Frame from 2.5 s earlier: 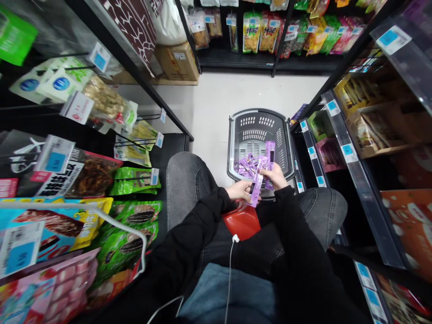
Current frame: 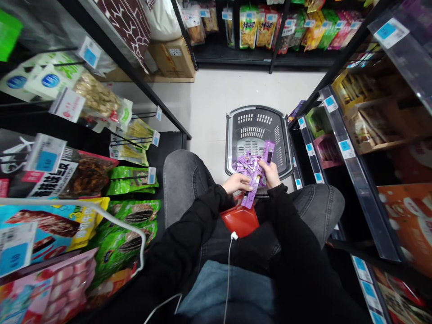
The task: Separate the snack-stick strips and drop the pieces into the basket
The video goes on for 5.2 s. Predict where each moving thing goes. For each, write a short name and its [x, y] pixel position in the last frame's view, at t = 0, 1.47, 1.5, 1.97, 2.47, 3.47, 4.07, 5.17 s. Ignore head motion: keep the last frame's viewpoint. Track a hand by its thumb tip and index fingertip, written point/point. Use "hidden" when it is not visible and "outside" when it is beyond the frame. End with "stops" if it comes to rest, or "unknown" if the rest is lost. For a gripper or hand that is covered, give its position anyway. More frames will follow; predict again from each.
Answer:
purple snack-stick strip: [254, 184] [241, 159] [242, 158] [279, 155] hidden hidden hidden hidden
purple snack-stick strip: [267, 155] [270, 154] [273, 153] [301, 153] [284, 159] [246, 174] [239, 170] [244, 159]
left hand: [254, 191]/[253, 188] [227, 159]/[225, 157] [228, 159]/[226, 157] [226, 156]/[229, 160] [241, 166]/[242, 167] [242, 166]/[242, 164] [234, 161]/[235, 164] [227, 158]/[225, 152]
right hand: [258, 160]/[257, 160] [260, 164]/[262, 162] [261, 163]/[263, 161] [288, 157]/[290, 158] unknown

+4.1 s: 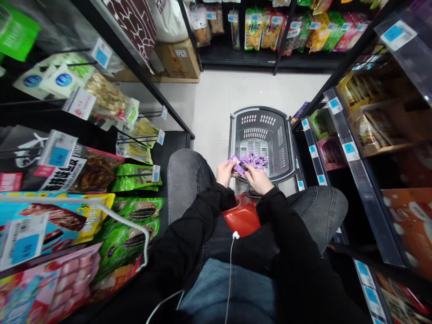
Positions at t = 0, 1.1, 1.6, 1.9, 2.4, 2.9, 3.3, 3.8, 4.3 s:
purple snack-stick strip: [242, 170] [247, 159] [252, 178] [249, 181] [251, 189] [251, 184] [241, 166] [239, 164] [247, 158]
left hand: [237, 161]/[238, 164] [231, 157]/[228, 152] [257, 181]/[256, 180] [256, 179]/[255, 180] [258, 184]/[252, 187] [249, 168]/[249, 168] [241, 166]/[237, 158] [228, 156]/[229, 156] [234, 156]/[235, 157]
right hand: [245, 172]/[244, 169] [265, 161]/[264, 157] [262, 161]/[264, 161] [255, 166]/[259, 162] [260, 160]/[261, 169] [248, 171]/[248, 163] [249, 177]/[246, 169] [252, 174]/[251, 167] [268, 161]/[269, 158]

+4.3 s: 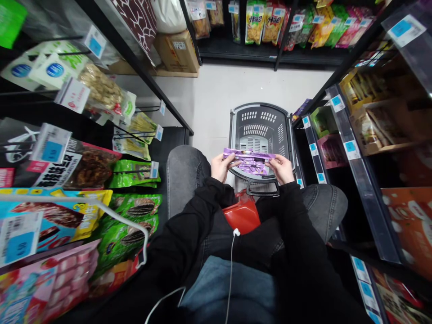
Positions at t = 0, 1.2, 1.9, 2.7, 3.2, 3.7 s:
purple snack-stick strip: [248, 156] [259, 164] [261, 167] [266, 170] [268, 175] [266, 176]
left hand: [235, 153]/[236, 154] [255, 174]/[253, 175] [260, 177]/[259, 175] [264, 184]/[264, 181] [265, 191]/[265, 186] [264, 192]/[266, 184]
right hand: [269, 159]/[270, 156] [264, 162]/[270, 155] [264, 160]/[264, 161] [275, 156]/[270, 159] [281, 156]/[275, 160] [279, 155]/[276, 158]

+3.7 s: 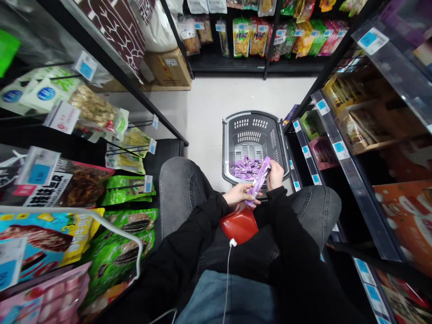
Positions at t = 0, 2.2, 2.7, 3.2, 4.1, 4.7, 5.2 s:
black snack-stick strip: hidden hidden outside [382, 33] [246, 179] [246, 174] [244, 170]
left hand: [257, 199]/[260, 190] [241, 184]/[244, 183] [241, 184]/[244, 185] [246, 179]/[247, 178] [247, 177]/[249, 173] [248, 182]/[246, 167] [242, 176]/[242, 168]

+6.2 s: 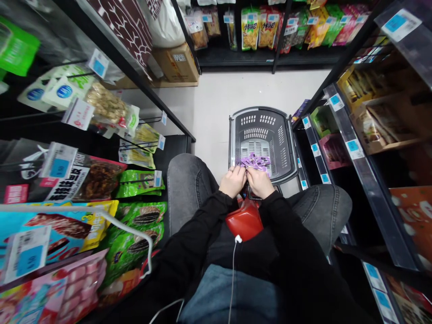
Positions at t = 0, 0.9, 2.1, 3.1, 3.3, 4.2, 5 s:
black snack-stick strip: [244, 183] [241, 182] [230, 177] [236, 167] [236, 167] [235, 162] [256, 171]
left hand: [245, 173]/[245, 173] [237, 163]/[236, 167] [223, 157]/[223, 163] [246, 171]/[240, 165] [246, 172]/[238, 165] [224, 158]/[227, 162] [241, 170]/[243, 167]
right hand: [248, 173]/[245, 175] [243, 180]/[244, 173] [239, 200]/[233, 185] [249, 178]/[247, 174] [250, 178]/[250, 175] [250, 167]/[248, 168] [273, 159]/[272, 163]

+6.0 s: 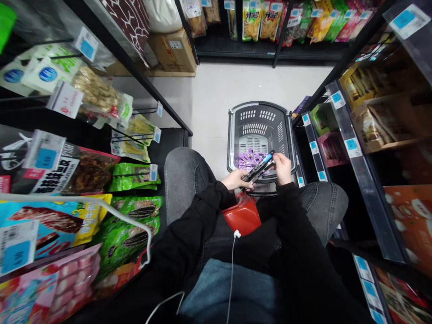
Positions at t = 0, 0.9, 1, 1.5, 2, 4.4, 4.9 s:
black snack-stick strip: [259, 169] [254, 158] [254, 157] [264, 160] [250, 162] [250, 162] hidden
left hand: [255, 186]/[255, 180] [234, 153]/[239, 159] [234, 153]/[238, 157] [229, 154]/[234, 156] [237, 158]/[239, 159] [245, 169]/[245, 170] [247, 171]/[250, 163]

